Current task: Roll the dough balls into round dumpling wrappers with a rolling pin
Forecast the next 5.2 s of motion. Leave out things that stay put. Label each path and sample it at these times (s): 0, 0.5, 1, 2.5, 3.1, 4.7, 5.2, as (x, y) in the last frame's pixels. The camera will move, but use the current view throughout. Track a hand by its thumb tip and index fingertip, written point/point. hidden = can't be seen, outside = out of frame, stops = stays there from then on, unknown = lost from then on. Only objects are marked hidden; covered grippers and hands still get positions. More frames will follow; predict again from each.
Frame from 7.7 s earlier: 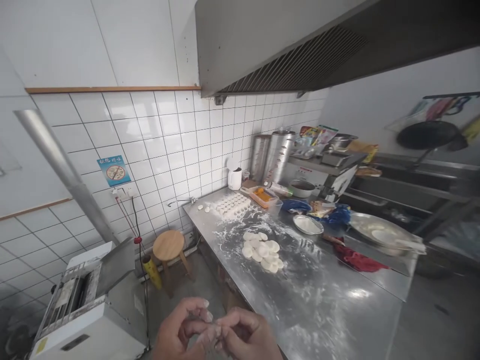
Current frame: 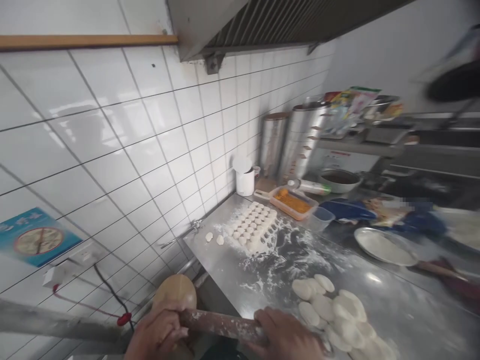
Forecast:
wooden rolling pin: (221, 326) outside (276, 359) (294, 351) (311, 353) (280, 346) (285, 347)
white dough piece: hidden outside outside (335, 358) hidden (300, 271) (300, 271)
white dough piece: hidden hidden hidden hidden hidden (304, 306) outside

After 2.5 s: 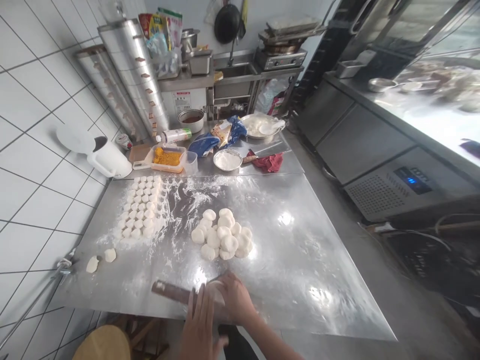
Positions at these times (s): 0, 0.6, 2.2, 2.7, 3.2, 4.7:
wooden rolling pin: (201, 301) (212, 285) (193, 305) (196, 304) (203, 287) (211, 295)
white dough piece: (217, 290) hidden (151, 253) stops
white dough piece: hidden hidden (197, 254) (213, 295) hidden hidden
left hand: (223, 322)/(216, 291) (230, 310)/(220, 279) (205, 314)/(202, 296) (214, 316)/(210, 296) (225, 315)/(219, 286) (240, 315)/(229, 283)
right hand: (223, 284)/(217, 288) (230, 283)/(223, 281) (199, 259)/(194, 259) (220, 283)/(211, 285) (223, 285)/(218, 288) (237, 290)/(232, 289)

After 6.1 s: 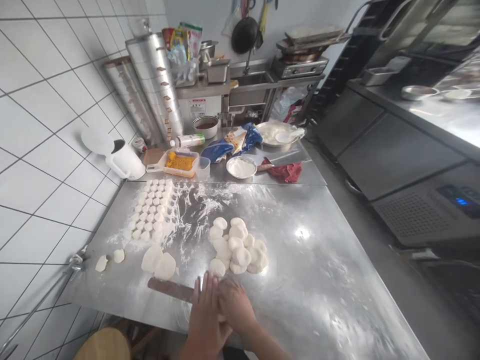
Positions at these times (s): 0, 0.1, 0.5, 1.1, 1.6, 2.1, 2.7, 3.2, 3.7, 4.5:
wooden rolling pin: (203, 298) (202, 328) (206, 335) (211, 312) (213, 337) (205, 332) (194, 328) (204, 298) (208, 305) (214, 342)
white dough piece: hidden (221, 315) (225, 316) (234, 301) (237, 318) (204, 301) (156, 272) stops
white dough piece: (217, 267) (217, 267) (217, 267) (217, 267) (217, 267) (217, 267) (216, 289) hidden hidden (236, 317)
left hand: (226, 327)/(219, 299) (227, 331)/(223, 313) (234, 340)/(230, 316) (238, 338)/(234, 309) (237, 340)/(240, 322) (216, 339)/(221, 331) (211, 330)/(213, 310) (226, 326)/(222, 299) (233, 328)/(229, 299) (235, 336)/(243, 326)

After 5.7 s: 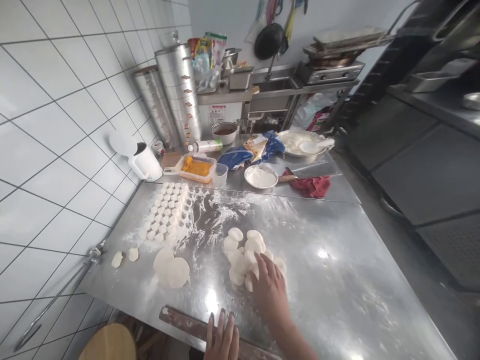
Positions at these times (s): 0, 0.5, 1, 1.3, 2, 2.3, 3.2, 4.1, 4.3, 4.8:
wooden rolling pin: (217, 336) (216, 310) (220, 341) (223, 330) (229, 318) (231, 319) (212, 334) (211, 339) (220, 307) (224, 350)
white dough piece: (254, 271) (249, 299) (244, 328) (248, 322) (257, 337) (237, 321) (186, 278) stops
white dough piece: (235, 234) (235, 234) (235, 234) (235, 234) (235, 234) (235, 234) (235, 234) (236, 322) (238, 325) (246, 333)
left hand: (243, 347)/(239, 327) (244, 344)/(231, 306) (245, 349)/(245, 327) (249, 347)/(248, 323) (261, 356)/(252, 315) (262, 356)/(255, 317) (220, 333)/(217, 315) (230, 334)/(235, 319) (245, 339)/(238, 306) (249, 354)/(252, 334)
right hand: (250, 271)/(247, 256) (237, 318)/(232, 320) (250, 317)/(243, 320) (253, 316)/(249, 325) (258, 320)/(251, 323) (266, 328)/(256, 324) (220, 266)/(216, 257) (244, 316)/(235, 315) unknown

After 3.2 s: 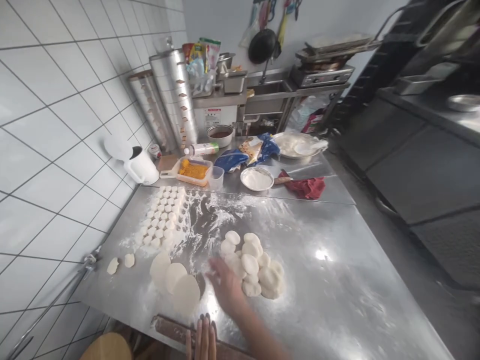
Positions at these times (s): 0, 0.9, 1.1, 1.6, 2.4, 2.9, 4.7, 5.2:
wooden rolling pin: (210, 343) (208, 349) (217, 315) outside outside (235, 341) (206, 339) (215, 359)
white dough piece: (233, 237) (234, 330) (237, 333) (244, 341) (250, 349) hidden (157, 294) (157, 294)
white dough piece: hidden hidden hidden hidden hidden hidden (227, 336) (238, 342)
left hand: (219, 342)/(215, 323) (228, 343)/(233, 327) (243, 347)/(235, 313) outside/(250, 343) outside outside/(262, 343) (233, 354)/(226, 326) outside/(242, 339)
right hand: (217, 272)/(213, 263) (242, 323)/(233, 323) unknown

